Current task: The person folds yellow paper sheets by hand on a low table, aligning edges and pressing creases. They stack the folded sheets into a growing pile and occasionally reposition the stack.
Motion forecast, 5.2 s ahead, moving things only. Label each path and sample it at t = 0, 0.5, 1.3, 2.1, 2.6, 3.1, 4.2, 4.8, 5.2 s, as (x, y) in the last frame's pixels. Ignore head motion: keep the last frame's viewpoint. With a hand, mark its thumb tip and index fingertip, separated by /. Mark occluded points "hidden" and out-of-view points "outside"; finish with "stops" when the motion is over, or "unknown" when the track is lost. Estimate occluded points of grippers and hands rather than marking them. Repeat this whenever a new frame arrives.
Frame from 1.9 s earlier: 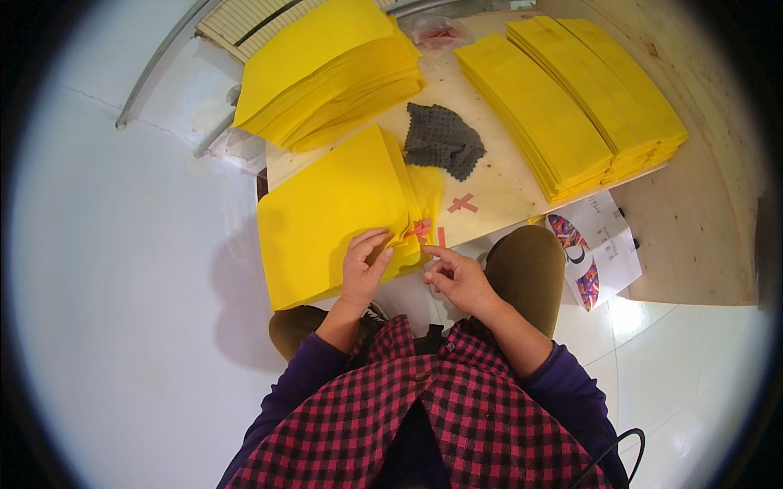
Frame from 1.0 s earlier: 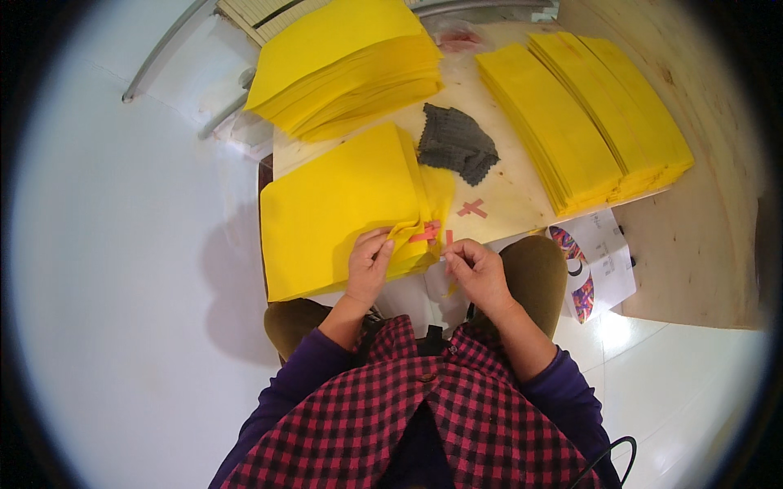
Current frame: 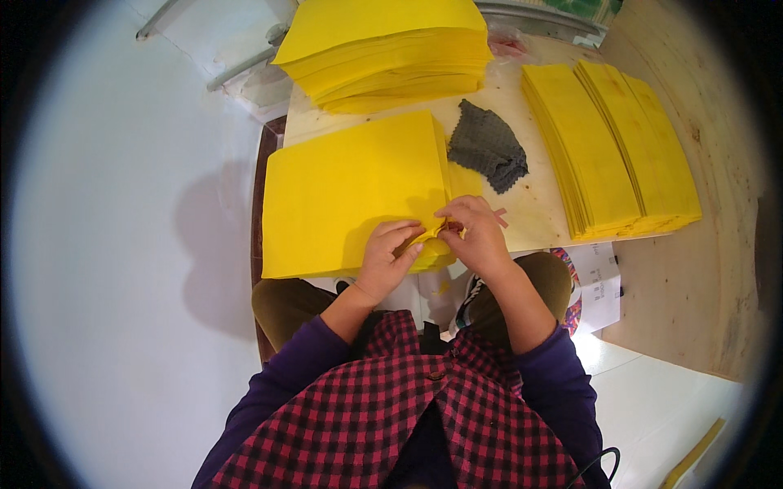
left hand: (422, 247)/(421, 229) (420, 244)/(420, 228) (405, 233)/(407, 225) (399, 229)/(402, 226) (403, 232)/(404, 227) (411, 234)/(410, 228) (395, 249)/(395, 228) (301, 262)/(299, 243) (289, 264)/(285, 248)
right hand: (445, 234)/(442, 217) (449, 239)/(450, 224) (451, 247)/(441, 240) (438, 240)/(436, 231) (446, 238)/(447, 233) (453, 232)/(456, 228) (437, 221)/(437, 210) (438, 213)/(438, 203) (441, 215)/(440, 208)

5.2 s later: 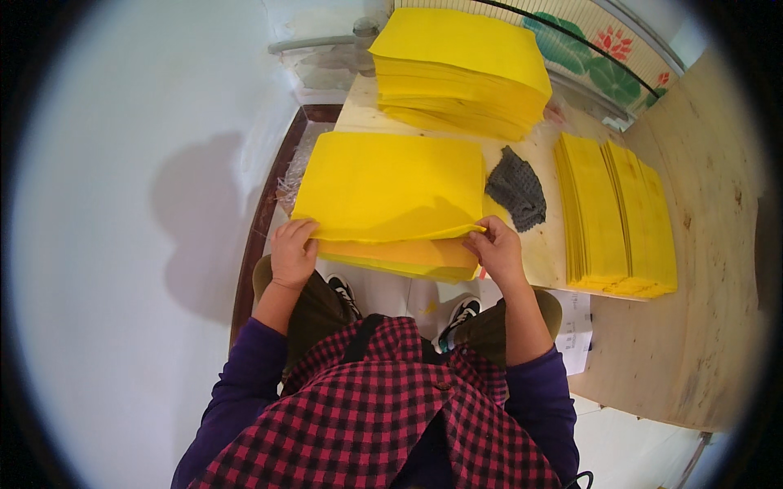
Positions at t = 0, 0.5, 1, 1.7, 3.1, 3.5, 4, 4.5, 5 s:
bunch of yellow paper sheets: (394, 187) (395, 184) (395, 184) (386, 183) (393, 170) stops
left hand: (311, 241)/(314, 224) (317, 229)/(313, 214) (359, 207)/(350, 207) (363, 206)/(353, 206) (381, 201)/(376, 188) (377, 201)/(376, 186) (373, 185)/(371, 170) (363, 171)/(369, 159) (364, 171)/(372, 155)
right hand: (471, 235)/(471, 228) (475, 224)/(476, 228) (477, 220)/(481, 223) (419, 234)/(415, 220) (409, 204)/(410, 186) (409, 197)/(414, 183) (413, 182)/(421, 169) (418, 184)/(424, 160) (413, 202)/(423, 173)

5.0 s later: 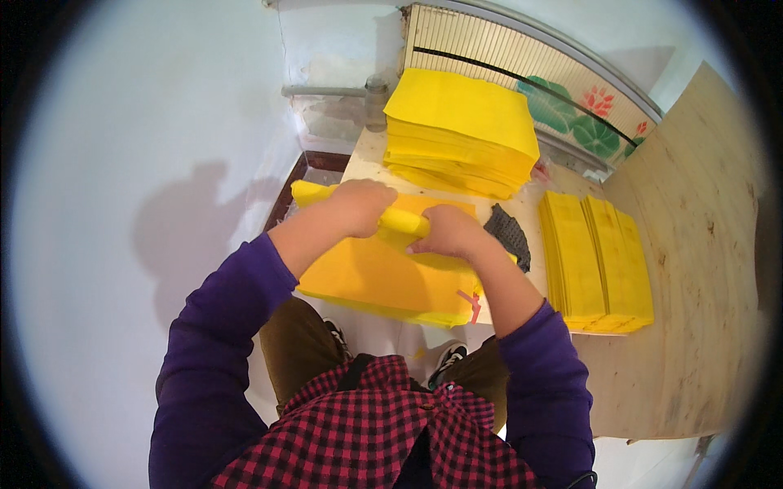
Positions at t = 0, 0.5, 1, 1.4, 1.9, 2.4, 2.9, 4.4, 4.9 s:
bunch of yellow paper sheets: (404, 224) (408, 233) (405, 233) (437, 155) (434, 172) (427, 195) (373, 231) (388, 232) (389, 231)
left hand: (375, 226)/(382, 211) (376, 233)/(383, 218) (366, 231)/(373, 223) (409, 155)/(411, 76) (440, 209)/(426, 167) (404, 187)/(416, 178) (338, 204)/(348, 201) (373, 245)/(376, 224) (369, 244)/(377, 231)
right hand: (417, 255)/(426, 230) (424, 265)/(430, 241) (415, 257)/(419, 234) (413, 183)/(421, 166) (410, 201)/(414, 186) (409, 206)/(404, 199) (399, 270)/(400, 254) (433, 239)/(435, 230) (437, 231)/(439, 219)

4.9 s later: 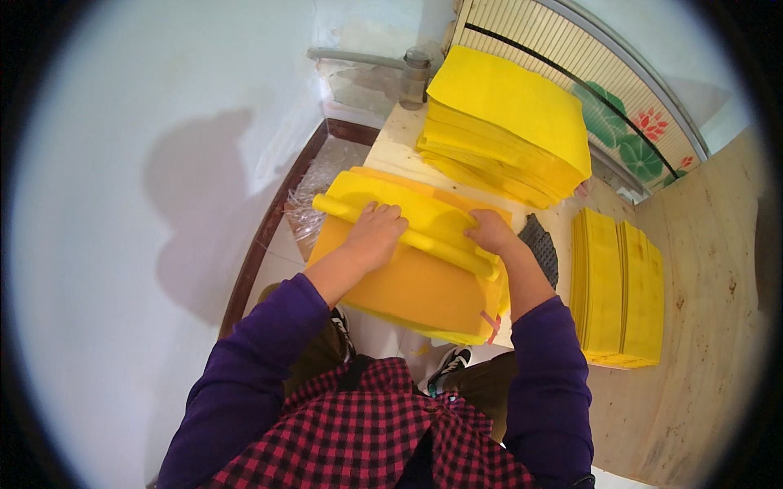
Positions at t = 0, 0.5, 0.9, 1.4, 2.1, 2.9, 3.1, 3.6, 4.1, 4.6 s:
bunch of yellow paper sheets: (414, 226) (420, 215) (418, 224) (416, 235) (414, 247) (412, 252) (412, 250) (411, 256) (411, 256) (410, 250)
left hand: (390, 239)/(400, 226) (404, 230)/(411, 215) (407, 261)/(411, 232) (411, 281)/(408, 247) (385, 307)/(393, 264) (368, 307)/(388, 268) (364, 305)/(383, 271) (362, 305)/(385, 264) (363, 303)/(388, 263) (362, 304)/(376, 288)
right hand: (466, 233)/(469, 219) (473, 216)/(477, 205) (477, 223)/(481, 206) (480, 217)/(500, 195) (452, 318)/(467, 265) (454, 336)/(457, 306) (453, 336)/(456, 300) (450, 295)/(464, 278) (428, 301)/(438, 268) (425, 334)/(431, 301)

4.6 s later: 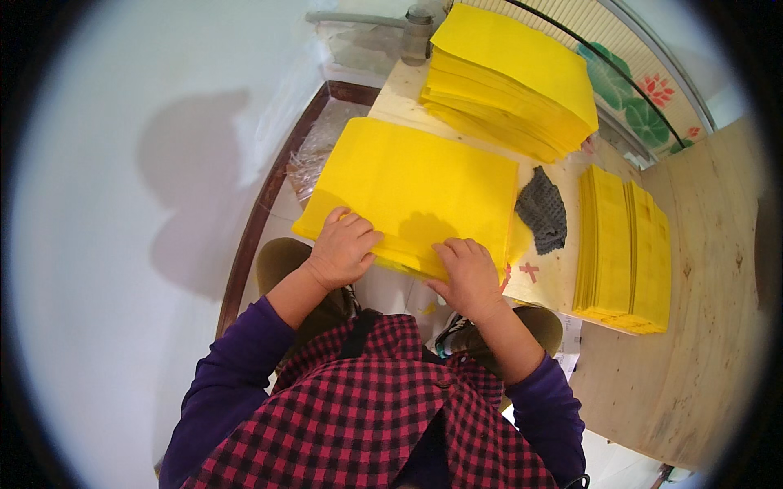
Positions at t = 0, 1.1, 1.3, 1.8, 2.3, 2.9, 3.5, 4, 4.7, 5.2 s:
bunch of yellow paper sheets: (416, 196) (414, 188) (415, 189) (417, 189) (417, 185) (417, 181) stops
left hand: (368, 253)/(382, 235) (325, 225)/(326, 213) (324, 214)/(321, 207) (327, 200)/(324, 198) (331, 174)/(333, 179) (333, 161)/(336, 163) (335, 179)/(330, 176) (334, 180)/(329, 176) (334, 179)/(328, 177) (385, 204)/(388, 175)
right hand: (433, 283)/(438, 248) (450, 241)/(454, 243) (457, 242)/(461, 241) (493, 253)/(494, 247) (496, 226)/(497, 227) (498, 220)/(500, 220) (496, 222)/(504, 225) stops

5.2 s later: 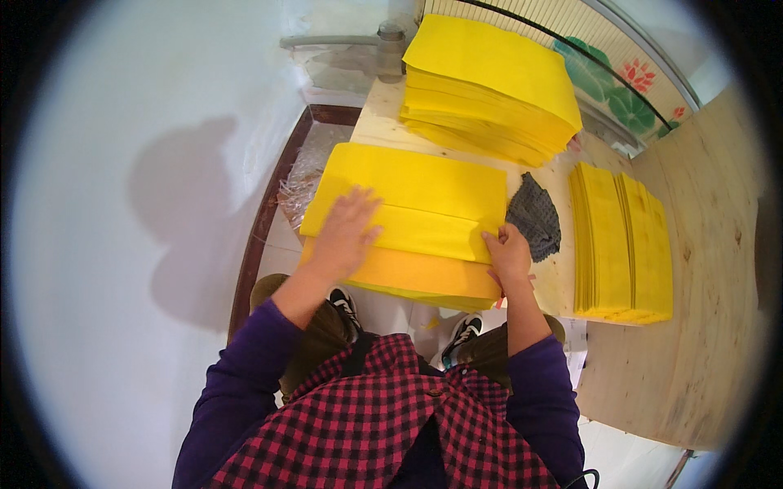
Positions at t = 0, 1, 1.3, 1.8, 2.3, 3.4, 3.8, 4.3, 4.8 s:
left hand: (375, 230)/(375, 201) (378, 239)/(377, 207) (332, 218)/(320, 192) (350, 230)/(344, 196) (375, 237)/(371, 205) stops
right hand: (485, 235)/(498, 239) (413, 252)/(449, 221) (430, 249)/(469, 223) (483, 231)/(489, 218) (488, 237)/(495, 224) (488, 237)/(492, 229) (489, 238)/(493, 223) (483, 248)/(482, 242) (486, 238)/(491, 230)

